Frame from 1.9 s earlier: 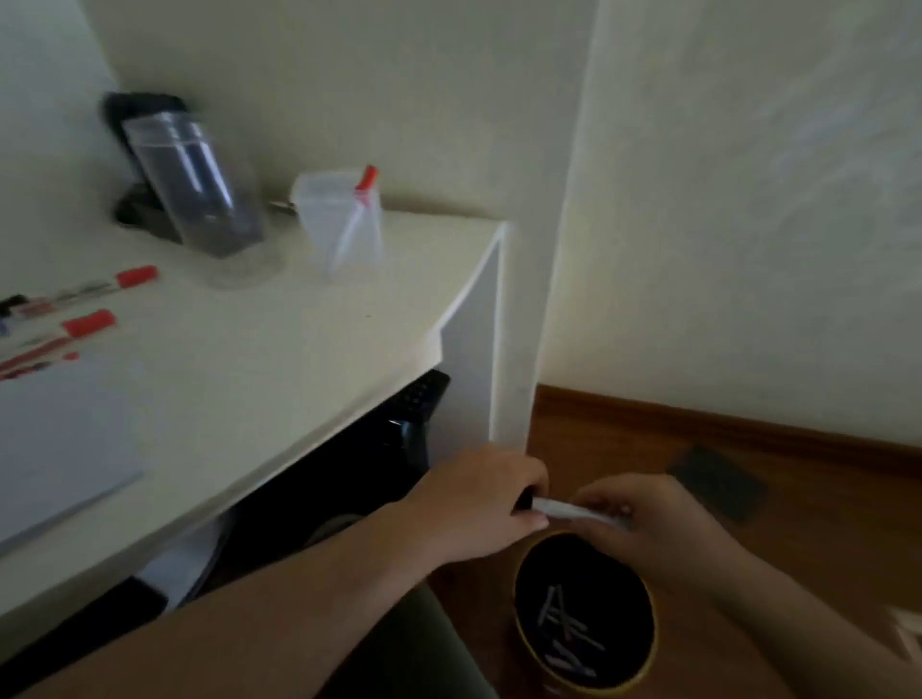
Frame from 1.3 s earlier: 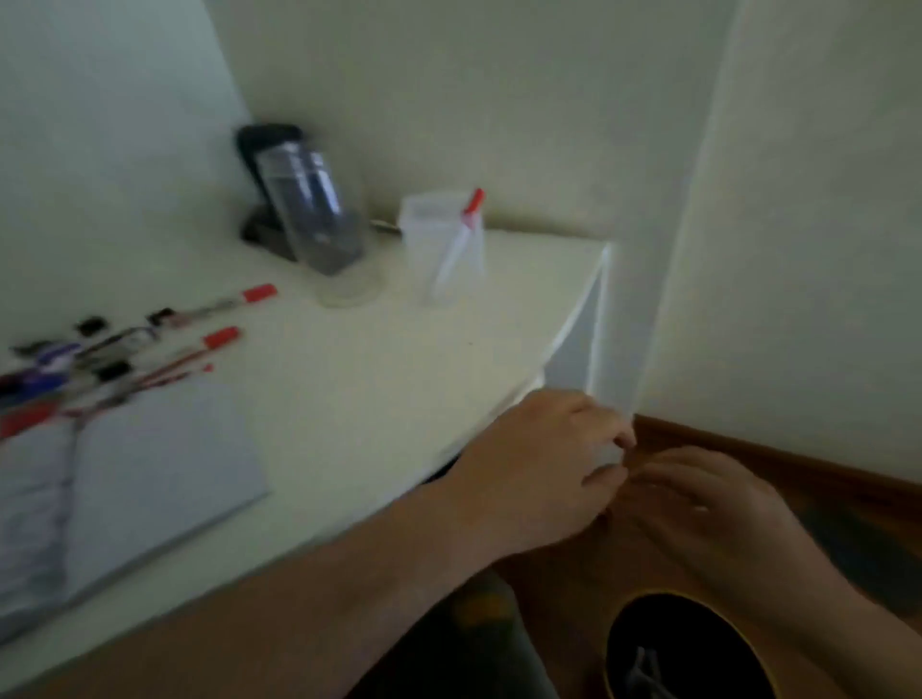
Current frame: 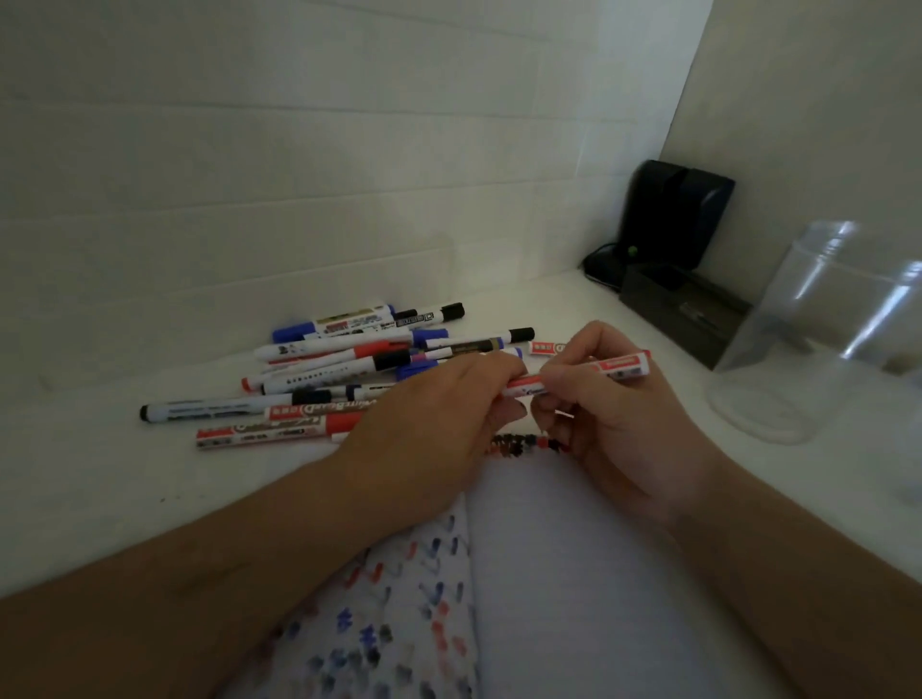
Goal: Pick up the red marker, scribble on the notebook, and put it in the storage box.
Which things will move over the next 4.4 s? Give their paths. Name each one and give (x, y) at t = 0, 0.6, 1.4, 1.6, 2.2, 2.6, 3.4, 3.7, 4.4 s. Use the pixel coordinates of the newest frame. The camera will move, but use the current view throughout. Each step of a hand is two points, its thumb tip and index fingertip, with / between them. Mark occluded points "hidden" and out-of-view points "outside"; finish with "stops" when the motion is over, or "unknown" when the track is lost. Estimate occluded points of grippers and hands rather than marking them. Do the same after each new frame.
red whiteboard marker: (569, 376) (580, 395) (600, 396) (600, 398) (598, 402) (597, 401) (624, 366) (589, 381) (531, 382)
left hand: (519, 401)/(523, 368) (548, 404)/(551, 400) (552, 485)/(503, 430) (554, 482)/(502, 430) (552, 485)/(503, 431) (555, 484)/(505, 433) (504, 419)/(505, 398) (509, 421)/(510, 406) (504, 390)/(510, 368)
right hand: (534, 377)/(565, 376) (541, 374)/(547, 373) (548, 417)/(574, 422) (546, 419)/(570, 423) (545, 425)/(569, 427) (547, 421)/(570, 424) (563, 376)/(602, 384) (537, 386)/(568, 395) (554, 402)/(545, 384)

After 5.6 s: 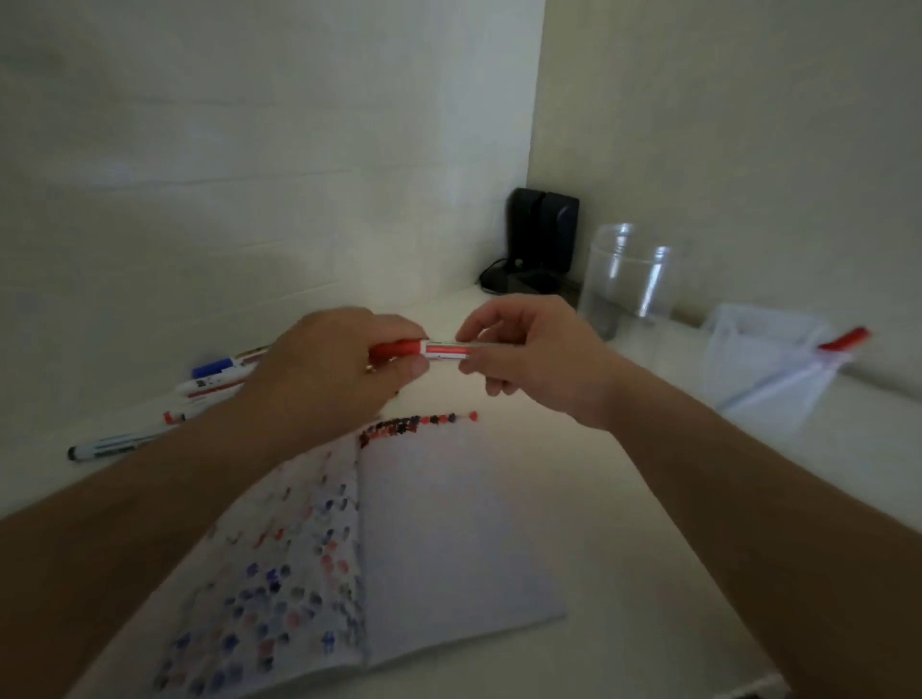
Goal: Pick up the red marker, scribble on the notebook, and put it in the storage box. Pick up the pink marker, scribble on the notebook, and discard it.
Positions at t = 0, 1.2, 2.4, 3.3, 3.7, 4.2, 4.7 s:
red whiteboard marker: (439, 350) (741, 382) stops
thin white and pink marker: (254, 439) (254, 439) (420, 375) (424, 370) (455, 343) (457, 379) (455, 385)
left hand: (429, 352)/(426, 356) (332, 420)/(340, 401) (395, 400)/(389, 397) (388, 386)/(404, 399) (408, 451)/(397, 415) (410, 458)/(399, 423) (411, 459)/(398, 425)
right hand: (468, 361)/(464, 348) (427, 373)/(421, 350) (376, 397)/(395, 394) (393, 365)/(394, 358) (450, 336)/(446, 351) (432, 408)/(450, 407) (434, 409)/(451, 406)

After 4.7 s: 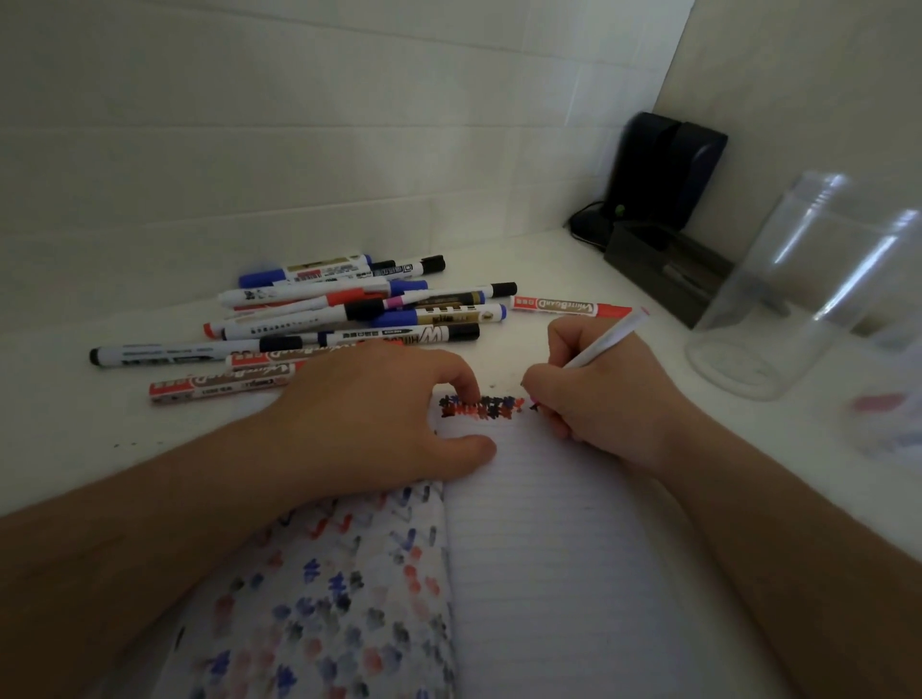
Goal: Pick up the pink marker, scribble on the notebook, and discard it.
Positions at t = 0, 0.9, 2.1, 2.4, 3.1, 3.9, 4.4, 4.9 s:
thin white and pink marker: (583, 359) (592, 355) (547, 337) (538, 338) (504, 370) (487, 358) (520, 368) outside
left hand: (510, 444)/(486, 393) (512, 444)/(487, 392) (442, 350)/(453, 349) (445, 352)/(459, 353) (459, 365)/(469, 360) (444, 348)/(458, 346) (472, 359)/(473, 376) outside
right hand: (532, 379)/(562, 383) (539, 379)/(568, 383) (572, 332)/(519, 329) (561, 332)/(535, 328) (493, 370)/(504, 375) (491, 350)/(499, 370) (554, 356)/(545, 367) outside

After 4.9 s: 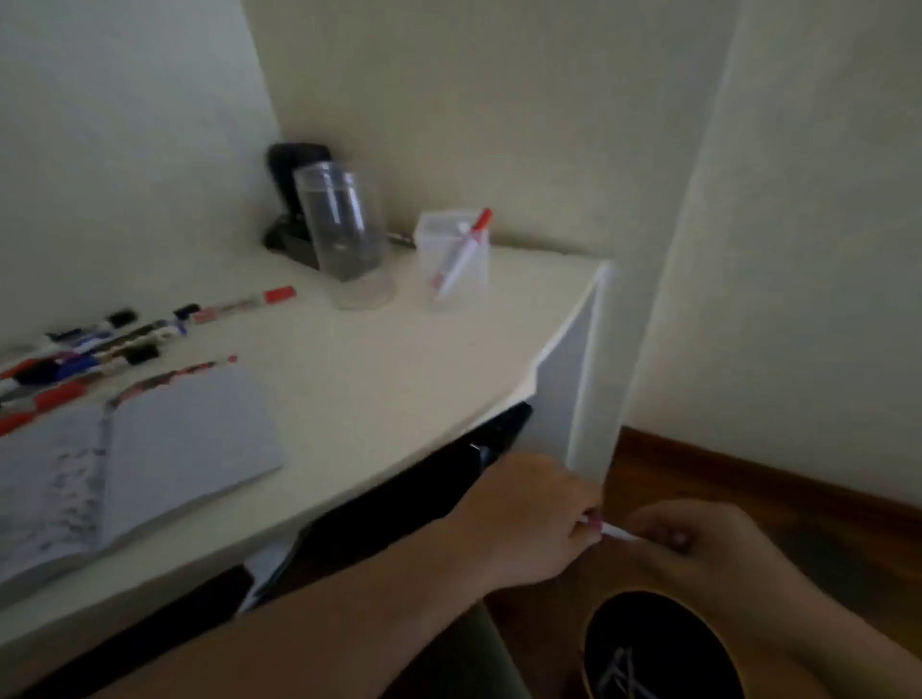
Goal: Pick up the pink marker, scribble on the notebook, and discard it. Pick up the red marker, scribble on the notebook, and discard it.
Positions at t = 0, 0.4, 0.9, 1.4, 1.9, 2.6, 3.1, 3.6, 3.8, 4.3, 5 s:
thin white and pink marker: (622, 533) (734, 653) hidden hidden hidden hidden hidden hidden hidden hidden hidden
red whiteboard marker: (26, 412) (26, 412) (26, 412) (26, 412) outside (117, 319) (121, 316) (162, 319) (161, 313) (186, 328) (197, 333)
left hand: (606, 526)/(588, 524) (716, 610)/(722, 604) (339, 344)/(346, 342) (57, 410)/(35, 404) outside/(19, 349) (141, 346)/(159, 346) (135, 338)/(154, 313) (199, 398)/(188, 377) (201, 398)/(185, 378) stops
right hand: (621, 560)/(617, 556) (732, 651)/(728, 634) (346, 360)/(342, 356) (109, 384)/(102, 385) (105, 369)/(88, 368) (127, 288)/(154, 319) (155, 316)/(138, 316) (172, 357)/(196, 344) (162, 330)/(184, 343) (184, 354)/(206, 354) (205, 360)/(219, 356)

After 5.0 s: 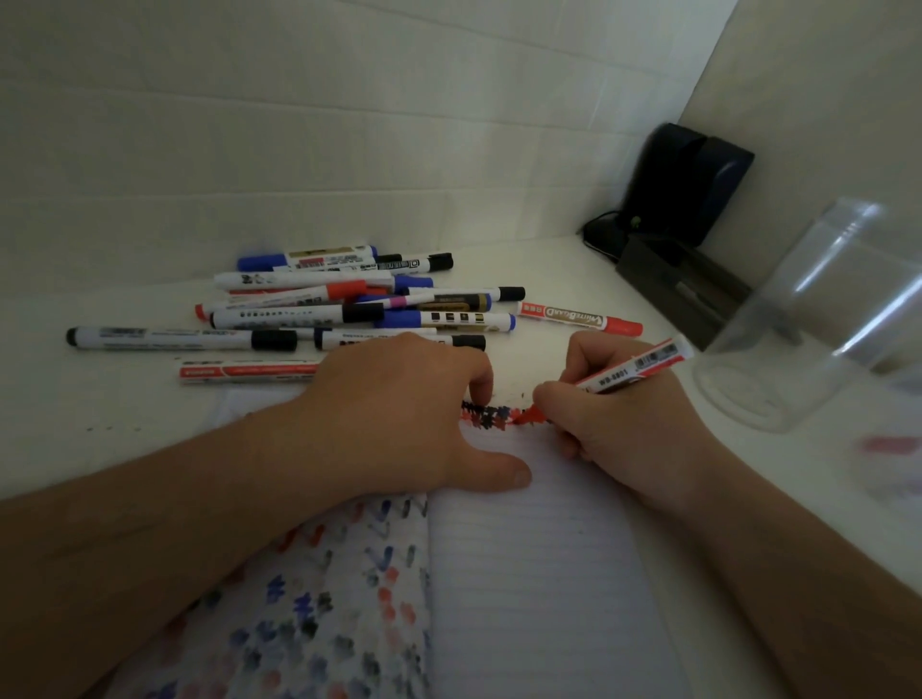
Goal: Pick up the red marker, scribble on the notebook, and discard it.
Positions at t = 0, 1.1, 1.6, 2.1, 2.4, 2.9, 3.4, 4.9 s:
red whiteboard marker: (599, 383) (597, 385) (650, 348) (586, 365) (548, 349) (542, 373) (534, 396) hidden
left hand: (547, 474)/(490, 400) (547, 475)/(495, 398) (489, 369)/(491, 336) (509, 381)/(505, 359) (489, 333)/(501, 330) (499, 362)/(504, 361) (511, 402)/(507, 391) (640, 480)/(666, 470)
right hand: (539, 393)/(570, 404) (537, 388)/(571, 403) (617, 351)/(610, 344) (602, 358)/(585, 350) (577, 369)/(562, 335) (537, 372)/(546, 375) (534, 403)/(526, 401) (831, 681)/(803, 616)

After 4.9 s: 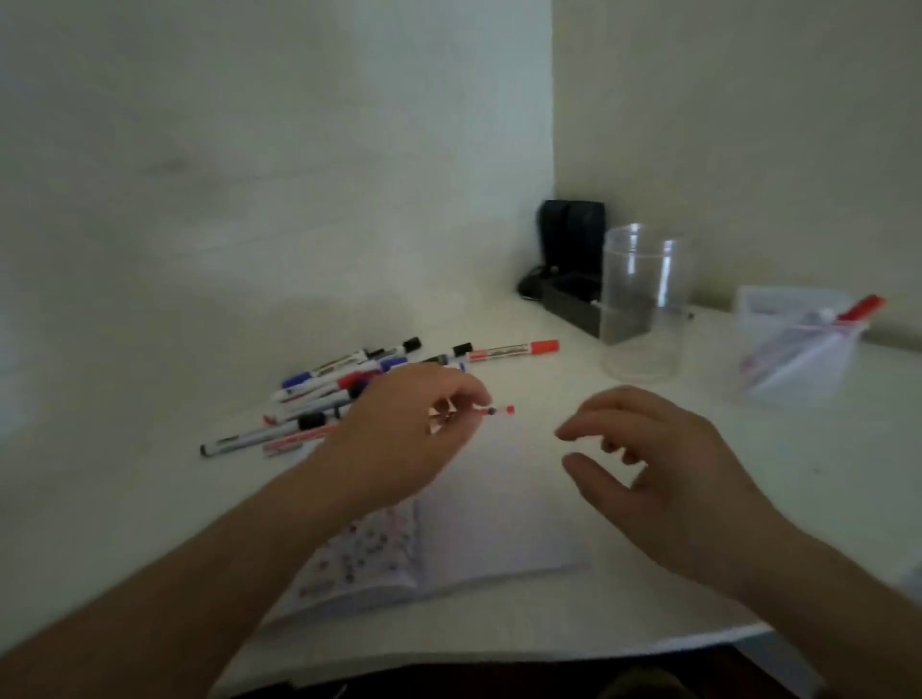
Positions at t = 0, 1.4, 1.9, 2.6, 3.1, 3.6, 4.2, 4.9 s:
red whiteboard marker: (303, 440) (456, 369) (471, 345) (506, 377) (503, 378) (507, 376) (504, 377) (502, 355)
left hand: (477, 412)/(493, 404) (429, 385)/(445, 374) (459, 420)/(429, 374) (472, 441)/(459, 404) (471, 440)/(460, 404) (471, 439)/(458, 404) (472, 439)/(459, 404) (415, 397)/(419, 370)
right hand: (562, 465)/(551, 444) (430, 357)/(436, 366) (465, 339)/(453, 349) (477, 394)/(492, 397) (473, 394)/(497, 396) (479, 394)/(497, 396) (477, 394)/(494, 395) (477, 358)/(492, 361)

